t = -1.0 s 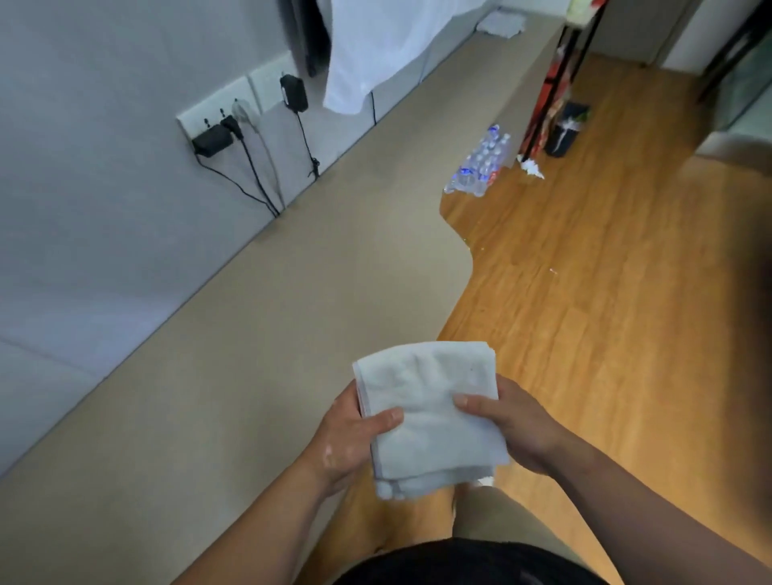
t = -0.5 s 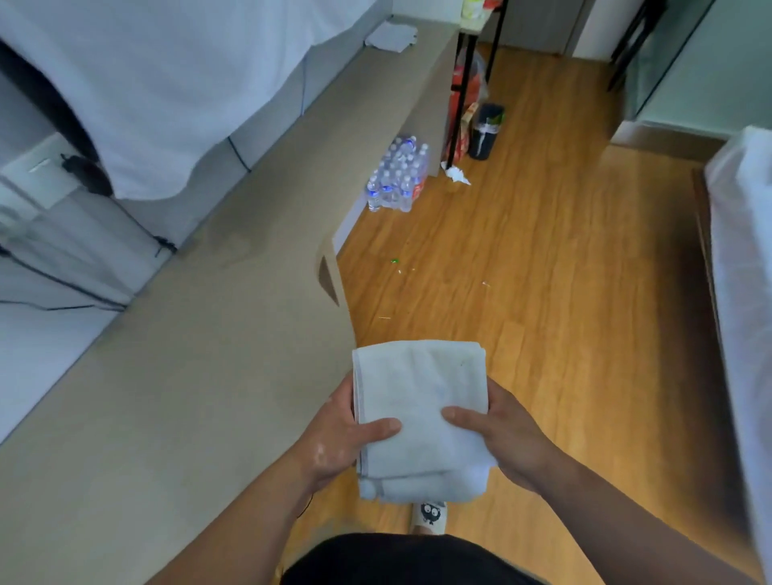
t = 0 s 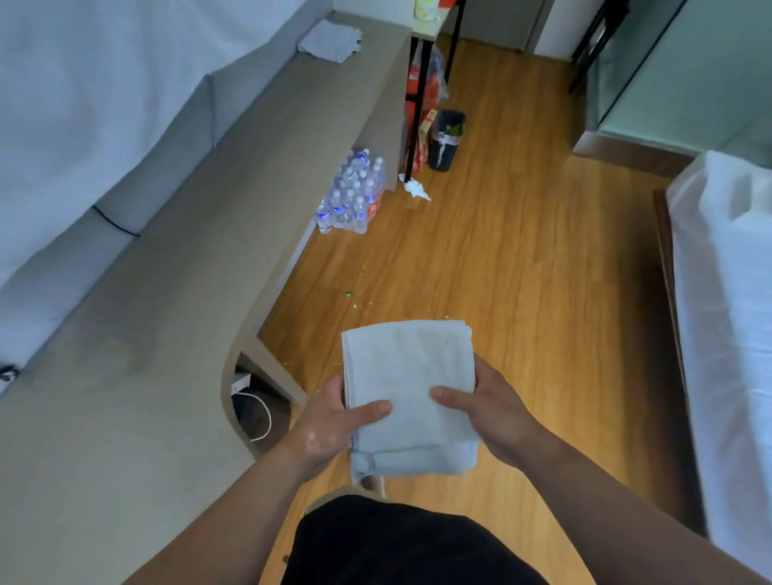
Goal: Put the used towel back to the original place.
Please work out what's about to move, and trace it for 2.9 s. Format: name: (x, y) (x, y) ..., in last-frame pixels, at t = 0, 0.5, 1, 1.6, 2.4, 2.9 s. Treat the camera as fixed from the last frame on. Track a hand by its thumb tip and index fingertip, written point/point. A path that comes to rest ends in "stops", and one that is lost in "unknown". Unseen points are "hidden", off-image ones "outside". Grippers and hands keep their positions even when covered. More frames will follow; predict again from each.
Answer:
folded white towel: (410, 396) (451, 186) (453, 83) (406, 18) (351, 12) (349, 22)
left hand: (394, 406)/(379, 370) (442, 193)/(420, 176) (451, 84)/(429, 81) (398, 25)/(383, 27) (354, 11)/(334, 24) (347, 21)/(324, 28)
right hand: (431, 389)/(432, 357) (468, 185)/(465, 165) (466, 80)/(460, 68) (418, 10)/outside (357, 4)/outside (356, 14)/(343, 0)

